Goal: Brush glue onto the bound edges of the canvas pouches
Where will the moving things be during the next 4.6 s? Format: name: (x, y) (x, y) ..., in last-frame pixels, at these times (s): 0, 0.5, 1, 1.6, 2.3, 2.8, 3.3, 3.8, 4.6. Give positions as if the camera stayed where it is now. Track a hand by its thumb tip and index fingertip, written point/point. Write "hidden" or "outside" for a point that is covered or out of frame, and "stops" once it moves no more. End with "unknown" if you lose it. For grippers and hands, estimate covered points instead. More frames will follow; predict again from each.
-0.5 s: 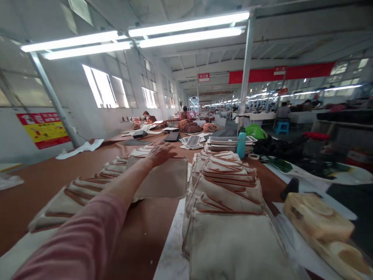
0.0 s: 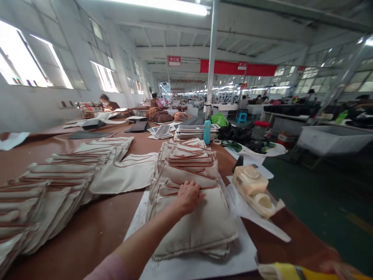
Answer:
yellow glue brush: hidden outside outside outside outside hidden (351, 240) (278, 200) (343, 247)
brown-trimmed canvas pouch: (195, 224) (207, 237) outside outside outside hidden outside outside outside
left hand: (203, 195)/(200, 193) (224, 200)/(219, 206) outside outside outside unknown

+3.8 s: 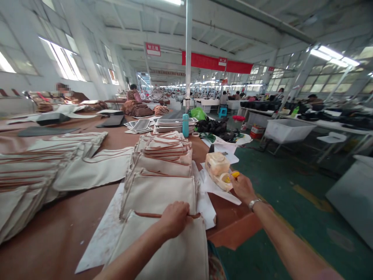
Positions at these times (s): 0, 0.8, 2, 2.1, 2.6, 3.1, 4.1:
yellow glue brush: (233, 177) (254, 195) outside outside outside outside outside
brown-trimmed canvas pouch: (166, 250) (163, 275) outside outside (146, 259) (126, 260) outside
left hand: (188, 218)/(187, 218) (187, 225)/(186, 233) outside/(192, 276) outside/(193, 276) outside outside outside
right hand: (228, 173)/(231, 176) (254, 193)/(248, 192) (281, 275)/(268, 269) outside outside outside outside

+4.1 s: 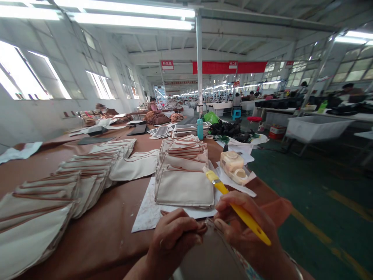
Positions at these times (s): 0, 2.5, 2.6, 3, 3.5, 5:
yellow glue brush: (236, 206) hidden hidden (248, 169) (249, 172) (264, 197)
brown-trimmed canvas pouch: (204, 255) (131, 174) stops
brown-trimmed canvas pouch: (185, 188) (184, 190) (185, 190) (188, 197) (188, 200) (193, 218)
left hand: (202, 238)/(201, 235) (202, 174)/(202, 175) (202, 176)/(201, 178) (197, 180)/(197, 185) (203, 182)/(202, 187) (209, 220)/(209, 220)

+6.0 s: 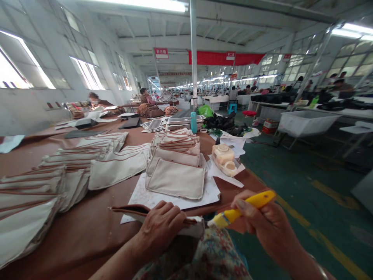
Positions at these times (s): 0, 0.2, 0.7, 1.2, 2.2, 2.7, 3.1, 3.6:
yellow glue brush: (242, 210) (276, 209) (270, 195) (265, 184) (207, 179) (212, 178) (222, 181) (217, 205)
brown-trimmed canvas pouch: (160, 222) (159, 218) (201, 194) (161, 217) (173, 233) (174, 233) (169, 235) (150, 241)
left hand: (185, 222)/(183, 223) (169, 199)/(163, 203) (186, 170)/(185, 171) (166, 175)/(164, 182) (186, 196)/(190, 194) (188, 203)/(192, 201) (189, 210)/(188, 208) (194, 219)/(193, 222)
right hand: (238, 201)/(234, 210) (280, 201)/(272, 201) unknown

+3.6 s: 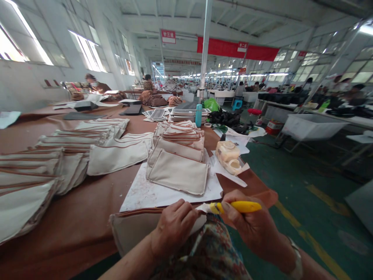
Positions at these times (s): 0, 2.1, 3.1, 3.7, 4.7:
yellow glue brush: (230, 208) (260, 167) (241, 169) (238, 180) (240, 195)
brown-trimmed canvas pouch: (149, 232) (116, 157) stops
brown-trimmed canvas pouch: (178, 173) (177, 174) (179, 176) (178, 190) (172, 205)
left hand: (199, 217)/(197, 220) (192, 160)/(192, 160) (189, 162)/(189, 166) (190, 176)/(190, 183) (196, 213)/(187, 209)
right hand: (226, 205)/(223, 212) (254, 162)/(253, 165) (241, 169)/(239, 169) (235, 173)/(231, 177) (239, 184)/(236, 194)

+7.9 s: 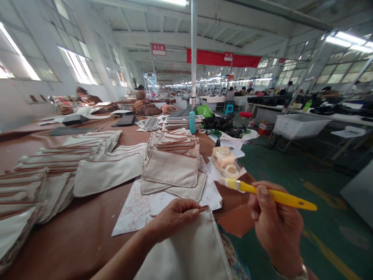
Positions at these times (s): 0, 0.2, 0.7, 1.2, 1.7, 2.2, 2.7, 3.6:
yellow glue brush: (267, 194) (235, 212) (224, 224) (228, 238) (228, 235) (226, 241) (226, 234) (268, 254)
brown-trimmed canvas pouch: (186, 250) (185, 250) (182, 263) (177, 278) outside outside (180, 275) (183, 271)
left hand: (202, 212)/(205, 217) (200, 214)/(199, 210) (197, 219)/(201, 216) (191, 221)/(194, 225) (198, 234)/(202, 229) (198, 224)/(198, 228) (203, 224)/(200, 233) (198, 225)/(199, 235)
right hand: (255, 192)/(250, 190) (230, 212)/(228, 204) (211, 229)/(215, 217) (213, 241)/(218, 227) (213, 242)/(218, 226) (215, 246)/(216, 233) (215, 242)/(218, 228) (252, 248)/(250, 248)

